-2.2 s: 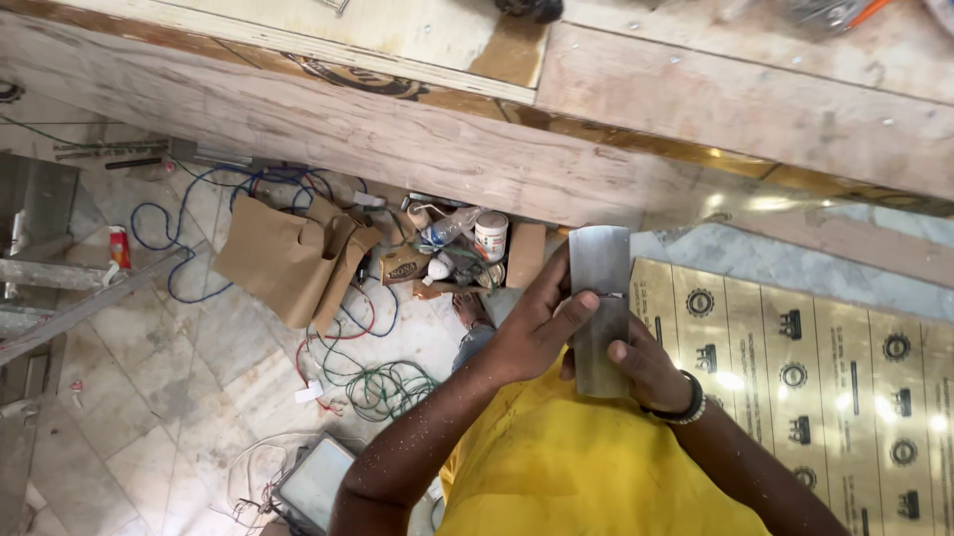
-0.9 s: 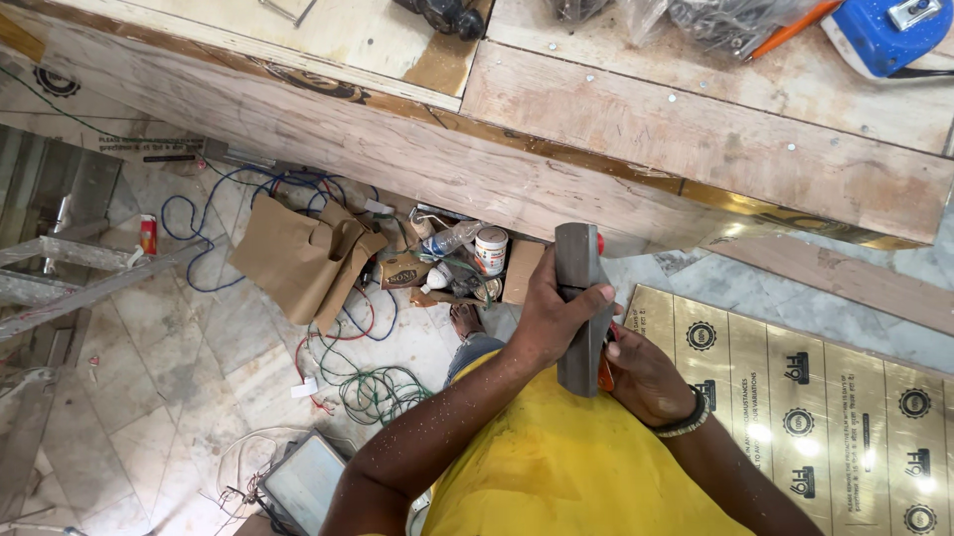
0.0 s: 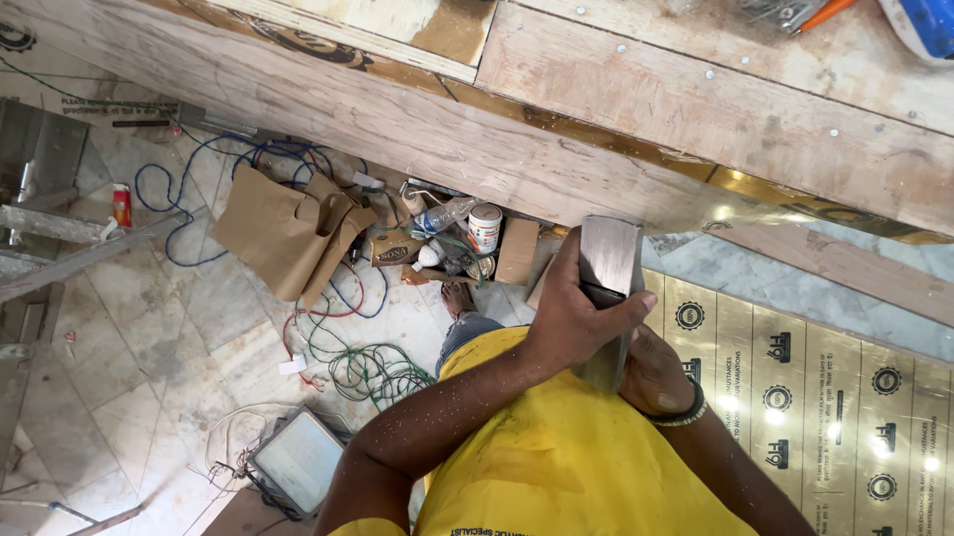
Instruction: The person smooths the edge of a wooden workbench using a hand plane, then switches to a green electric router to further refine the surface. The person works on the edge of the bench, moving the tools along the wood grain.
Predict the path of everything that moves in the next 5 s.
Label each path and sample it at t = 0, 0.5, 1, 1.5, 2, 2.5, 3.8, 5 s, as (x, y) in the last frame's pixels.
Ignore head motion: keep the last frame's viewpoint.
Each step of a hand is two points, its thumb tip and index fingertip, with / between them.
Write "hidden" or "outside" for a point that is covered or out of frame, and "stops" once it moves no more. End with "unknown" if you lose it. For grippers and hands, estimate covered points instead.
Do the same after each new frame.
metal hand plane with red knob: (610, 295) (611, 293) (614, 296) (607, 289) (607, 290) (609, 291) (578, 303) (588, 322)
left hand: (648, 296)/(617, 234) (647, 295)/(616, 233) (650, 301)/(623, 237) (643, 293)/(612, 229) (642, 293)/(615, 238) (644, 297)/(615, 236) (619, 293)/(601, 242) (621, 343)/(619, 274)
right hand: (634, 324)/(592, 298) (634, 331)/(588, 295) (627, 329)/(592, 299) (626, 334)/(582, 292) (616, 329)/(595, 292) (616, 325)/(599, 293) (605, 336)/(570, 308) (588, 362)/(570, 336)

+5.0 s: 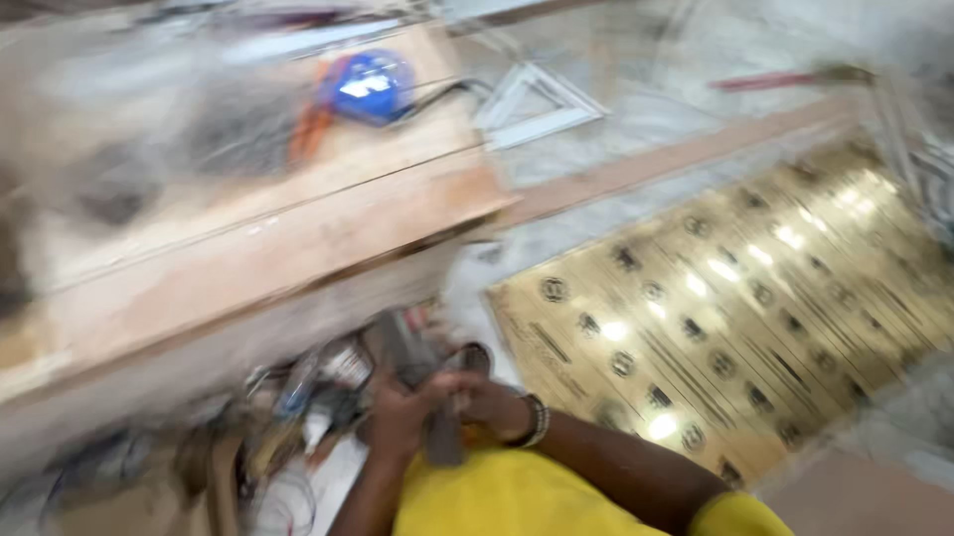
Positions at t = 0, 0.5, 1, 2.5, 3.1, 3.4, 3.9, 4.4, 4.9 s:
metal hand plane with red knob: (420, 380) (452, 358) (454, 362) (408, 315) (417, 265) (442, 238) (426, 234) (317, 290) (276, 319)
left hand: (440, 381)/(406, 329) (473, 366)/(454, 318) (482, 358)/(470, 312) (368, 344)/(368, 322) (390, 323)/(348, 288) (386, 279)/(376, 269) (379, 261)/(372, 254) (260, 323)/(250, 308) (233, 354)/(221, 339)
right hand: (452, 406)/(431, 395) (482, 386)/(456, 368) (480, 386)/(454, 391) (413, 308)/(375, 311) (484, 241)/(445, 252) (492, 202)/(454, 216) (502, 210)/(468, 214) (377, 290)/(370, 279) (317, 317)/(309, 299)

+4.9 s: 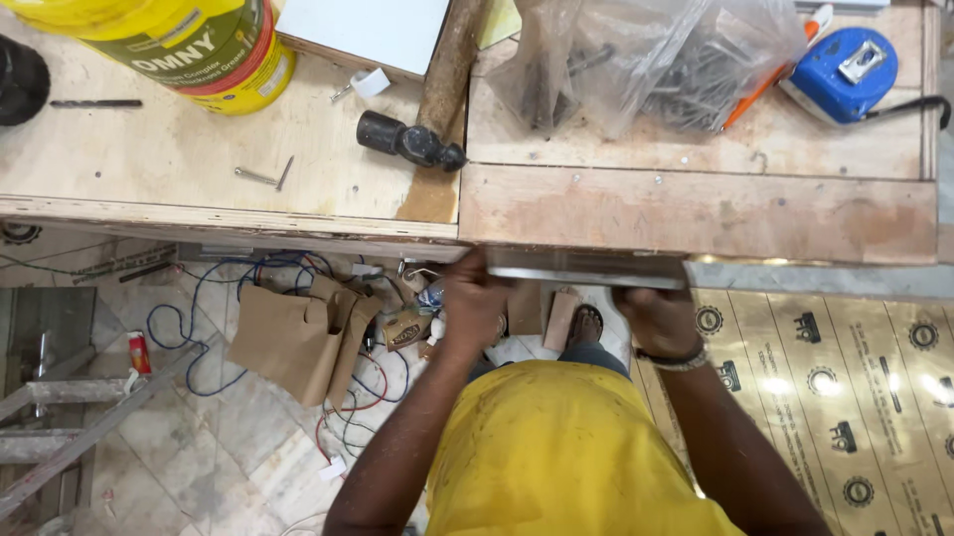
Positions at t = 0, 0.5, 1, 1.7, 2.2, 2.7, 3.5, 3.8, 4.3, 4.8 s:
metal hand plane with red knob: (584, 270) (698, 264) (424, 274) (538, 329) (643, 109) (641, 116) (633, 268) (679, 327) (783, 304) (716, 298)
left hand: (517, 273)/(518, 256) (624, 274)/(617, 259) (380, 275)/(382, 266) (551, 350)/(533, 295) (685, 174)/(663, 88) (673, 118)/(676, 100) (559, 291)/(647, 224) (671, 364)/(671, 284) (729, 324)/(718, 297) (653, 310)/(650, 288)
right hand: (639, 295)/(631, 271) (724, 287)/(731, 271) (470, 297)/(476, 279) (587, 366)/(574, 307) (618, 360)/(594, 315) (629, 354)/(603, 321) (658, 378)/(636, 292) (694, 382)/(661, 326) (799, 324)/(790, 311) (736, 304)/(741, 310)

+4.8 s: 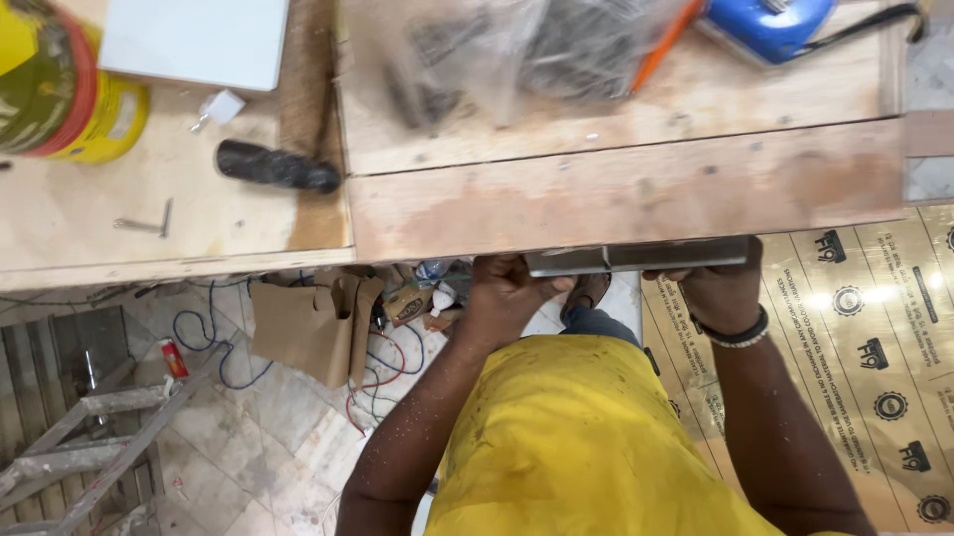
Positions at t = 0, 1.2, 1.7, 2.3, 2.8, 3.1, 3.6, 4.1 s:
metal hand plane with red knob: (637, 258) (305, 138) (364, 124) (427, 280) (583, 271) (698, 251) (596, 255) (449, 262)
left hand: (565, 281)/(561, 257) (274, 134)/(248, 61) (331, 90)/(306, 52) (321, 310)/(350, 230) (518, 285)/(521, 255) (632, 284)/(637, 261) (531, 261)/(537, 250) (395, 278)/(402, 270)
right hand: (664, 260)/(670, 266) (463, 361)/(442, 338) (483, 346)/(464, 330) (540, 344)/(499, 292) (637, 294)/(620, 254) (716, 273)/(719, 245) (615, 261)/(633, 245) (479, 288)/(481, 262)

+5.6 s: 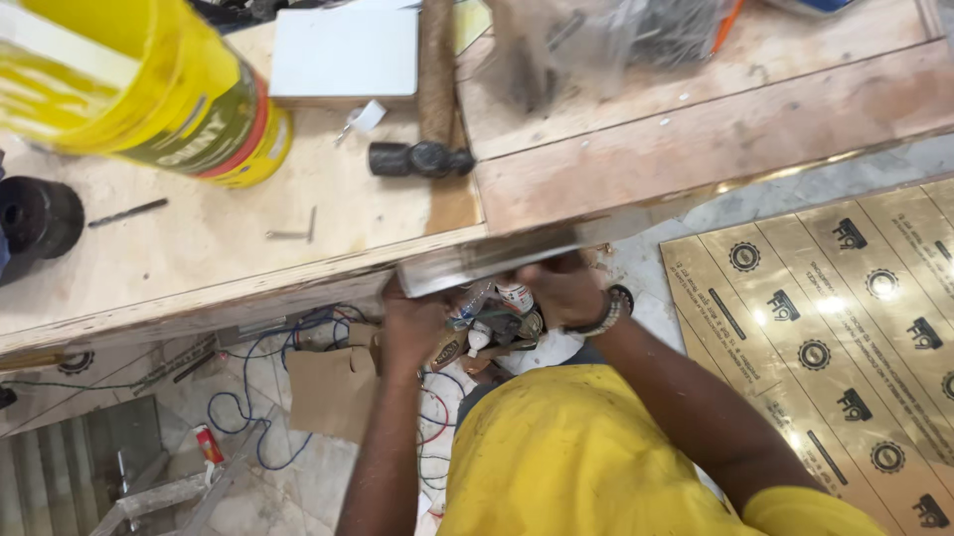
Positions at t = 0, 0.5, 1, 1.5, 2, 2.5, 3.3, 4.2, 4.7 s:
metal hand plane with red knob: (489, 259) (732, 240) (492, 268) (467, 274) (747, 240) (493, 295) (732, 241) (412, 289) (760, 242)
left hand: (450, 283)/(456, 268) (651, 266)/(659, 259) (448, 292)/(448, 282) (423, 284)/(429, 275) (666, 278)/(675, 269) (445, 325)/(444, 306) (651, 280)/(662, 267) (366, 306)/(374, 290) (664, 280)/(675, 261)
right hand: (528, 276)/(514, 258) (760, 247)/(746, 235) (527, 282)/(513, 263) (507, 289)/(491, 270) (788, 252)/(759, 234) (523, 301)/(512, 287) (727, 246)/(720, 237) (452, 302)/(436, 287) (811, 233)/(781, 232)

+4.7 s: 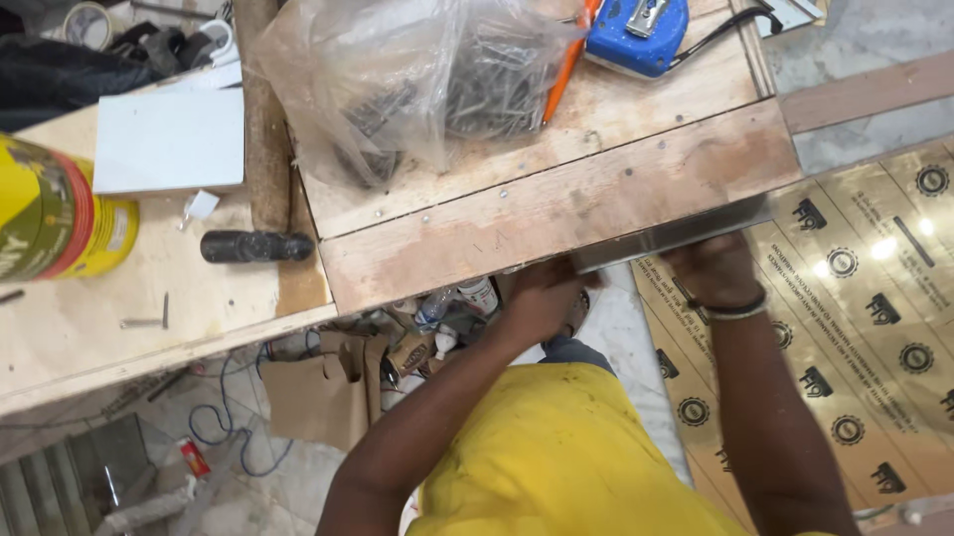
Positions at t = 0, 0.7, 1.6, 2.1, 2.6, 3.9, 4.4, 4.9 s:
metal hand plane with red knob: (671, 235) (358, 304) (592, 332) (652, 314) (713, 309) (844, 155) (828, 142) (797, 150)
left hand: (580, 283)/(590, 263) (310, 338)/(309, 323) (459, 329)/(461, 282) (536, 342)/(553, 298) (689, 311)/(707, 261) (767, 175)/(778, 156) (736, 183)/(739, 171) (696, 216)/(686, 197)
right hand: (720, 222)/(693, 222) (388, 307)/(383, 300) (609, 370)/(560, 329) (694, 338)/(638, 302) (753, 309)/(685, 290) (872, 143)/(813, 152) (869, 159)/(838, 130) (833, 170)/(797, 133)

